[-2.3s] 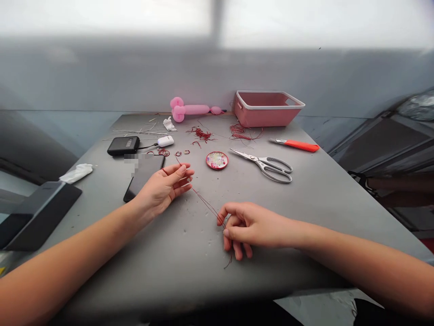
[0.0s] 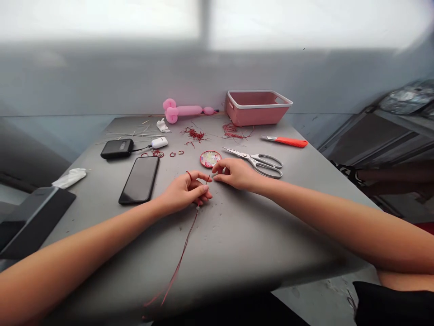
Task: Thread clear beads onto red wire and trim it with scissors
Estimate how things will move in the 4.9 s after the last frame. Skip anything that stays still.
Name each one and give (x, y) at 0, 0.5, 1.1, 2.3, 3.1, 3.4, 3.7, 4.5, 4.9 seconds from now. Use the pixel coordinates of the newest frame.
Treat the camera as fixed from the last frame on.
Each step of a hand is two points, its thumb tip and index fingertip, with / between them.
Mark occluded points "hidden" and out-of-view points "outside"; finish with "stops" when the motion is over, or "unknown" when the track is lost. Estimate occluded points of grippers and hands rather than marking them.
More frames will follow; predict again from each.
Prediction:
red wire with clear beads: (195, 217) (192, 213) (193, 211) (190, 214) (185, 216) (184, 216) (184, 217) (183, 212) (183, 210)
left hand: (214, 190)/(210, 183) (208, 189)/(206, 185) (207, 187)/(206, 183) (206, 190)/(203, 191) (207, 194)/(205, 197) (205, 195)/(205, 198) (205, 197)/(205, 201) (203, 191)/(203, 193) (202, 189)/(201, 189)
right hand: (216, 177)/(214, 176) (213, 177)/(213, 180) (211, 179)/(212, 180) (209, 179)/(212, 169) (211, 186)/(211, 173) (212, 189)/(211, 175) (211, 191)/(210, 176) (212, 185)/(212, 169) (209, 184)/(206, 180)

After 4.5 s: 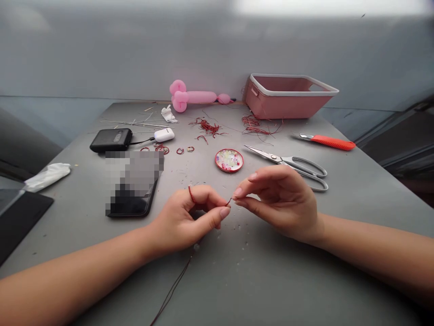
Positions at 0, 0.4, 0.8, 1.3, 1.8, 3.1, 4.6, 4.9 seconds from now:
red wire with clear beads: (196, 248) (195, 244) (195, 246) (196, 249) (195, 239) (197, 242) (197, 253) (196, 254)
left hand: (228, 213)/(225, 215) (224, 209)/(222, 208) (226, 212)/(226, 212) (227, 216)/(225, 217) (224, 200)/(219, 203) (227, 205)/(220, 207) (230, 222)/(227, 225) (232, 223)/(228, 228)
right hand: (242, 206)/(251, 185) (236, 202)/(234, 198) (236, 205)/(235, 204) (237, 207)/(247, 187) (252, 197)/(261, 199) (239, 203)/(246, 197) (240, 210)/(244, 209) (241, 213)/(243, 212)

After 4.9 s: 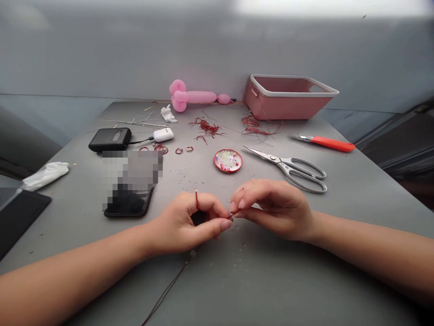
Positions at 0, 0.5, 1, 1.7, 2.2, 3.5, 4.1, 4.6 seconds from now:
red wire with clear beads: (192, 255) (193, 261) (180, 272) (193, 261) (189, 253) (189, 249) (192, 246) (195, 241)
left hand: (229, 224)/(225, 229) (243, 224)/(229, 234) (242, 228)/(230, 238) (245, 222)/(231, 232) (235, 206)/(233, 205) (233, 206)/(226, 212) (229, 214)/(224, 225) (231, 209)/(230, 226)
right hand: (238, 214)/(240, 213) (244, 218)/(253, 227) (243, 222)/(250, 221) (243, 219)/(241, 212) (250, 190)/(237, 184) (235, 201)/(232, 194) (245, 183)/(246, 191) (245, 186)/(245, 193)

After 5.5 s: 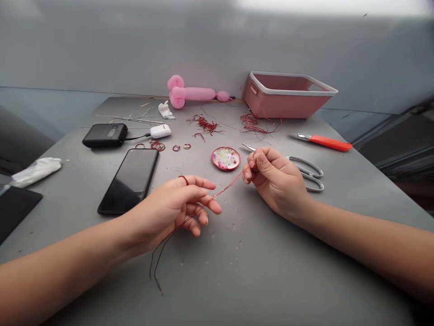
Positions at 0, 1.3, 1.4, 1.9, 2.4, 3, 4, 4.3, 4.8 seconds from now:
red wire with clear beads: (216, 196) (219, 201) (219, 204) (225, 221) (219, 237) (224, 208) (224, 218) stops
left hand: (211, 192)/(213, 188) (197, 210)/(205, 215) (201, 212)/(206, 218) (231, 217)/(225, 228) (233, 227)/(228, 221) (230, 215)/(227, 205) (236, 223)/(229, 211) (238, 227)/(229, 214) (239, 229)/(229, 217)
right hand: (256, 154)/(257, 165) (233, 201)/(227, 206) (231, 204)/(227, 208) (237, 206)/(231, 214) (234, 212)/(226, 213) (238, 197)/(227, 200) (238, 191)/(233, 199) (239, 192)/(237, 204) (239, 195)/(240, 205)

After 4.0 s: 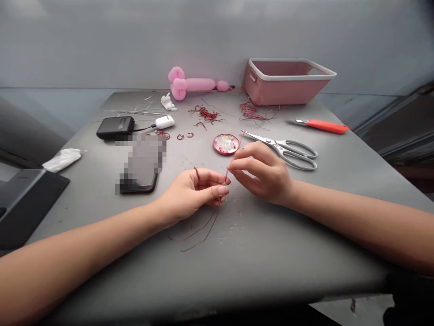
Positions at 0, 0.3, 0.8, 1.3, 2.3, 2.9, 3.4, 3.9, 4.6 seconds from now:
left hand: (233, 190)/(228, 184) (235, 194)/(228, 187) (235, 195)/(228, 189) (230, 190)/(225, 187) (226, 184)/(222, 178) (226, 182)/(222, 176) (227, 184)/(223, 179) (227, 181)/(223, 176) (226, 178)/(222, 176)
right hand: (235, 167)/(231, 173) (236, 168)/(234, 177) (236, 171)/(237, 179) (242, 159)/(245, 167) (225, 205)/(221, 165) (227, 201)/(221, 161) (232, 197)/(220, 165) (227, 194)/(220, 167) (231, 173)/(226, 168)

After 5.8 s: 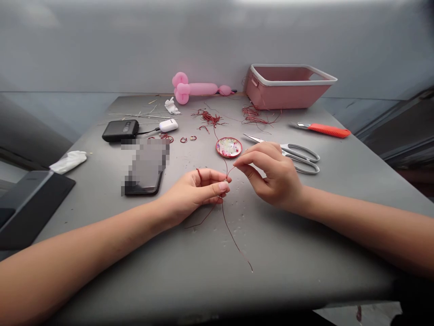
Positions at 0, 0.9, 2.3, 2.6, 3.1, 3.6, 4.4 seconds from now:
red wire with clear beads: (224, 192) (225, 192) (223, 199) (225, 198) (227, 196) (222, 181) (235, 201)
left hand: (233, 186)/(228, 183) (233, 186)/(227, 181) (232, 186)/(229, 184) (233, 185)/(226, 182) (235, 187)/(229, 184) (234, 180)/(227, 179) (247, 186)/(236, 189)
right hand: (243, 164)/(238, 170) (237, 175)/(232, 169) (229, 210)/(222, 172) (227, 219)/(220, 168) (234, 209)/(221, 172) (236, 181)/(222, 180) (245, 201)/(238, 189)

